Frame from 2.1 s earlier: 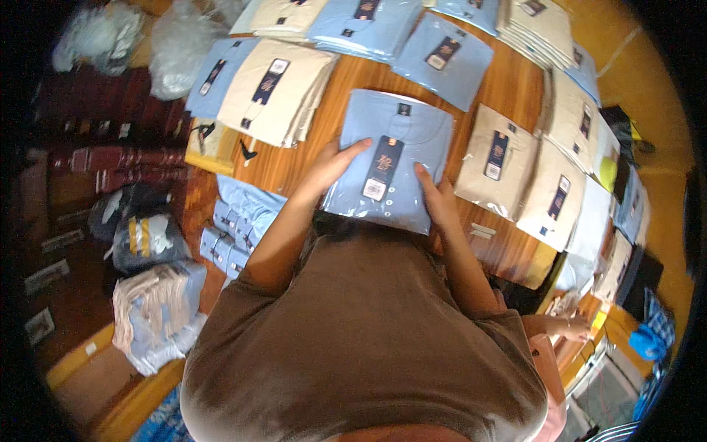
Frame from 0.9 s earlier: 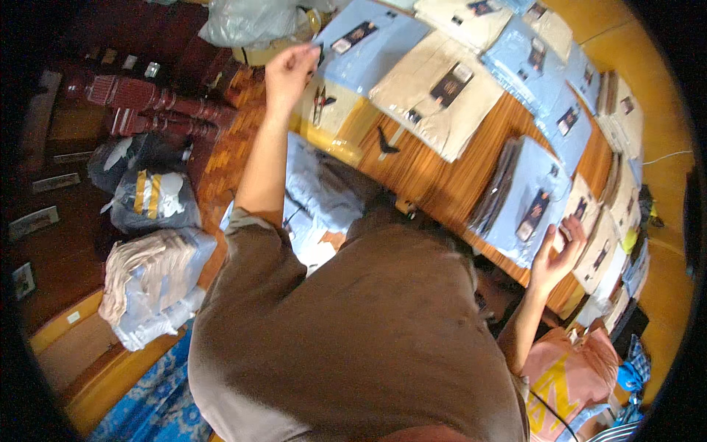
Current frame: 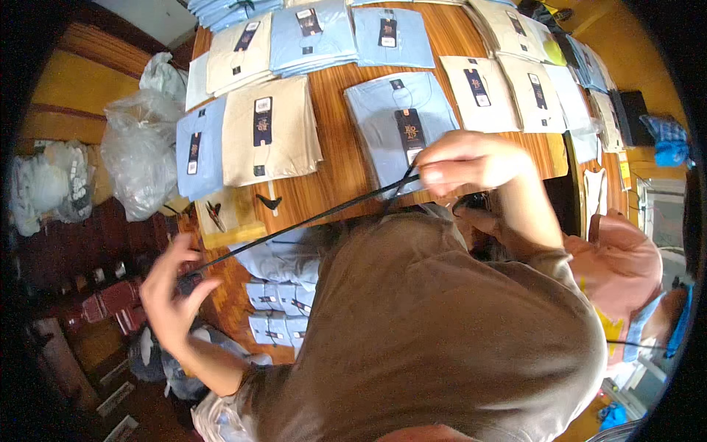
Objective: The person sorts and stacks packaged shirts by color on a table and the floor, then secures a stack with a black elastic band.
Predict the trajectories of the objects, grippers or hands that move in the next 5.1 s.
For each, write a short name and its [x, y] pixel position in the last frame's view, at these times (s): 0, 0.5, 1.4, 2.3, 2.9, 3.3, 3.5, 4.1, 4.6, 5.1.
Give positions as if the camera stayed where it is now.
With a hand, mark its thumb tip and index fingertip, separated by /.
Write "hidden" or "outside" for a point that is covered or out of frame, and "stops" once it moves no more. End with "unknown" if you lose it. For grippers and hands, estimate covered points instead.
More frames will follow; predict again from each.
stack of packaged light blue shirts: [402, 130] [402, 130] [440, 165] [429, 149] [411, 146] stops
black elastic band: [304, 223] [402, 114] [489, 212] hidden hidden [354, 149] [369, 134] [448, 136] [435, 136] [440, 121]
left hand: [187, 280]/[170, 266] [344, 137]/[337, 153] [400, 188]/[397, 156] [408, 182]/[389, 153] [364, 148]/[346, 165] [271, 171]/[269, 173] [262, 142]/[258, 139] [443, 153]/[441, 150] [443, 124]/[437, 125] [429, 131]/[432, 124]
right hand: [405, 183]/[431, 195] [450, 113]/[453, 115] [533, 215]/[537, 200] [458, 168]/[457, 140] [446, 138]/[452, 149] [493, 141]/[496, 145] [514, 128]/[519, 133] [479, 158]/[481, 155] [442, 152]/[440, 147] [439, 112]/[447, 117]

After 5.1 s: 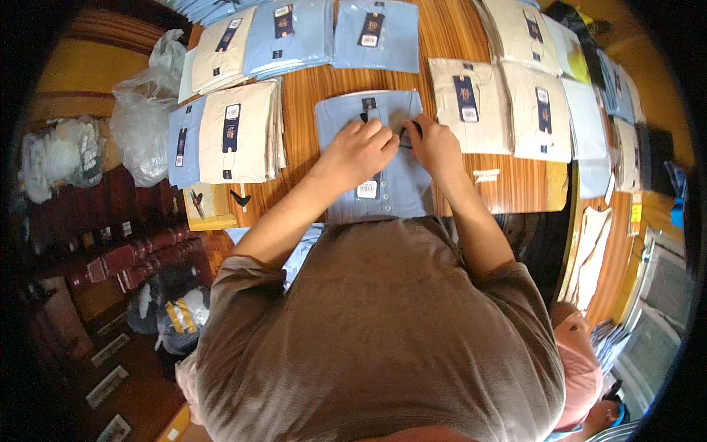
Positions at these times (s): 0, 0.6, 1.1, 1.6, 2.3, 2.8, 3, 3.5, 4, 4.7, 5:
stack of packaged light blue shirts: [376, 158] [391, 120] [377, 151] [384, 145] [393, 148] [397, 143] [395, 141] [388, 138] [413, 135] stops
black elastic band: [404, 138] [415, 133] [390, 129] [393, 129] [401, 128] [419, 135] [394, 137] [385, 133] [405, 121] [431, 105] [428, 103]
left hand: [384, 152]/[389, 143] [400, 137]/[398, 134] [378, 131]/[378, 125] [385, 136]/[384, 130] [402, 126]/[401, 125] [404, 140]/[408, 131] [346, 146]/[354, 133] [329, 104]/[339, 122] [399, 135]/[395, 123] [427, 112]/[430, 114] [424, 108]/[426, 107]
right hand: [409, 125]/[420, 130] [400, 173]/[429, 159] [396, 189]/[415, 171] [357, 49]/[347, 84] [406, 138]/[409, 123] [433, 118]/[444, 111] [442, 150]/[447, 147] [422, 90]/[426, 118] [426, 128]/[425, 124] [433, 91]/[430, 89] [439, 115]/[449, 111]

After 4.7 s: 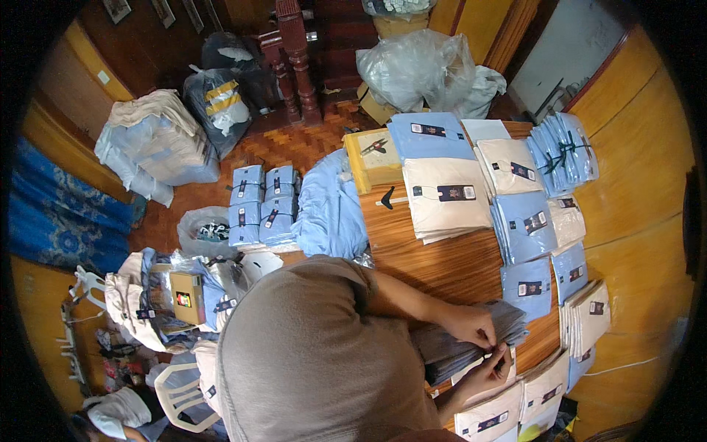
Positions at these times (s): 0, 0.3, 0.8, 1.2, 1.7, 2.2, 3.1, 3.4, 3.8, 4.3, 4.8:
stack of packaged light blue shirts: [470, 340] [467, 341] [467, 345] [462, 347] [468, 354] [468, 353] [468, 358] [469, 360] [471, 352] stops
black elastic band: [492, 349] [494, 348] [487, 359] [491, 365] [471, 372] [465, 381] [487, 375] [479, 376] [482, 357] [474, 361] [475, 356]
left hand: [488, 349]/[485, 350] [493, 347]/[490, 347] [490, 352]/[486, 350] [481, 366]/[478, 357] [474, 365]/[475, 361] [482, 373]/[474, 367] [482, 372]/[489, 368] [485, 373]/[485, 365] [493, 358]/[487, 355] [500, 349]/[494, 345] [460, 347]/[484, 329]
right hand: [502, 348]/[500, 344] [486, 356]/[489, 361] [482, 363]/[479, 368] [491, 367]/[492, 370] [494, 368]/[491, 358] [483, 370]/[482, 363] [490, 377]/[489, 373] [495, 369]/[495, 365] [477, 369]/[475, 368] [448, 376]/[451, 378] [467, 369]/[477, 366]

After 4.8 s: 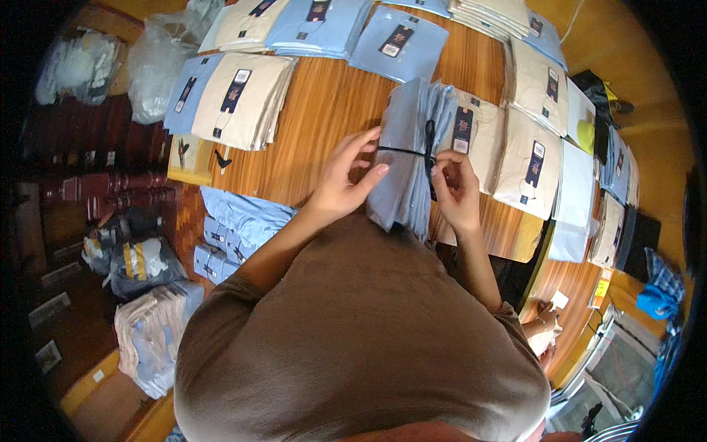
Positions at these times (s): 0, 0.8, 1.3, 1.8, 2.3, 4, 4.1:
stack of packaged light blue shirts: [409, 157] [384, 151] [391, 152] [399, 153] [396, 144] stops
black elastic band: [420, 154] [398, 139] [401, 146] [409, 157] [407, 149] [404, 144] [405, 144]
left hand: [387, 169]/[383, 129] [407, 121]/[387, 119] [410, 129]/[398, 129] [414, 139]/[395, 137] [409, 132]/[395, 130] [413, 124]/[385, 120] [413, 125]/[386, 118]
right hand: [430, 171]/[435, 158] [405, 151]/[406, 141] [417, 164]/[417, 158] [413, 184]/[417, 180] [413, 158]/[421, 149] [414, 197]/[425, 203] [411, 205]/[425, 213]

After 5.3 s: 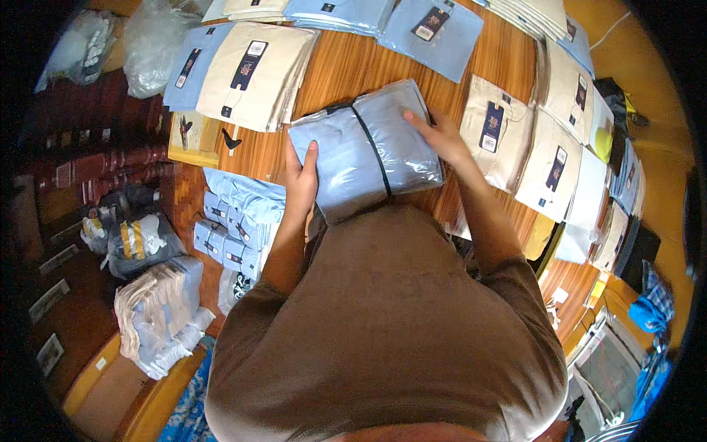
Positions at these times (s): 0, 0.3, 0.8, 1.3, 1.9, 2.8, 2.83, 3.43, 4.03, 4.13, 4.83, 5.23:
stack of packaged light blue shirts: [367, 149] [370, 153] [370, 144] [367, 145] [367, 145] [381, 153] [381, 155] [384, 156] [394, 139] [393, 140] [390, 141] [396, 121]
black elastic band: [372, 146] [378, 150] [379, 132] [375, 139] [367, 143] [387, 159] [386, 160] [391, 157] [403, 131] [402, 129] [395, 143] [387, 137]
left hand: [313, 145]/[296, 128] [328, 139]/[300, 117] [372, 167]/[369, 130] [354, 152]/[346, 119] [351, 158]/[351, 129] [306, 130]/[310, 124] [308, 127]/[313, 126] [326, 132]/[322, 110] [385, 145]/[393, 112] [383, 148]/[392, 116] [339, 141]/[336, 123] [297, 140]/[298, 122]
right hand: [409, 118]/[423, 112] [417, 122]/[422, 125] [382, 144]/[390, 114] [381, 145]/[391, 129] [447, 151]/[431, 167] [441, 152]/[443, 148] [442, 150]/[443, 145] [449, 144]/[439, 135] [394, 128]/[406, 100] [393, 130]/[404, 103] [447, 149]/[451, 163] [456, 175]/[464, 170]

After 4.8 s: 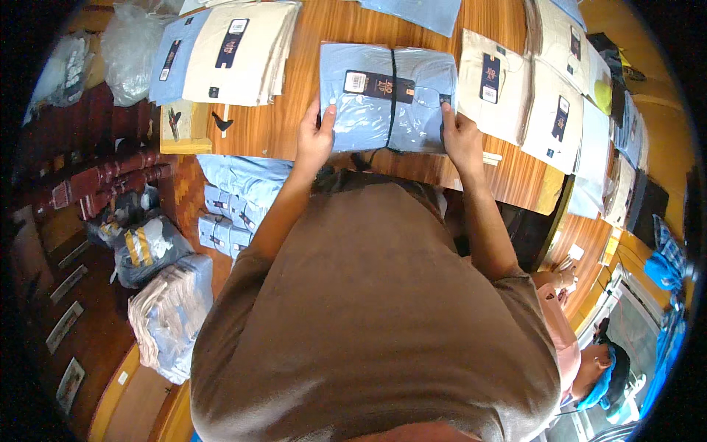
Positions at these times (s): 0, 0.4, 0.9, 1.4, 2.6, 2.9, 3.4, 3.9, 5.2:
stack of packaged light blue shirts: [388, 99] [392, 80] [392, 80] [392, 80] [392, 80] [392, 80] [392, 80] [392, 80] [399, 77]
black elastic band: [393, 99] [384, 93] [384, 93] [384, 93] [396, 80] [394, 81] [394, 84] [399, 89] [406, 79]
small thread snips: [173, 122] [173, 122] [182, 111] [325, 141] [371, 134] [370, 134] [367, 137] [347, 160] [175, 113]
left hand: [334, 105]/[329, 89] [291, 110]/[289, 93] [181, 121]/[179, 126] [308, 169]/[307, 158] [366, 136]/[372, 144] [363, 141]/[369, 150] [363, 142]/[369, 152] [301, 224]/[293, 209] [363, 49]/[356, 46]
right hand: [447, 104]/[453, 119] [460, 129]/[467, 125] [385, 165]/[398, 152] [316, 145]/[306, 147] [371, 129]/[375, 139] [365, 131]/[375, 141] [365, 133]/[374, 144] [334, 165]/[333, 158] [454, 66]/[468, 90]

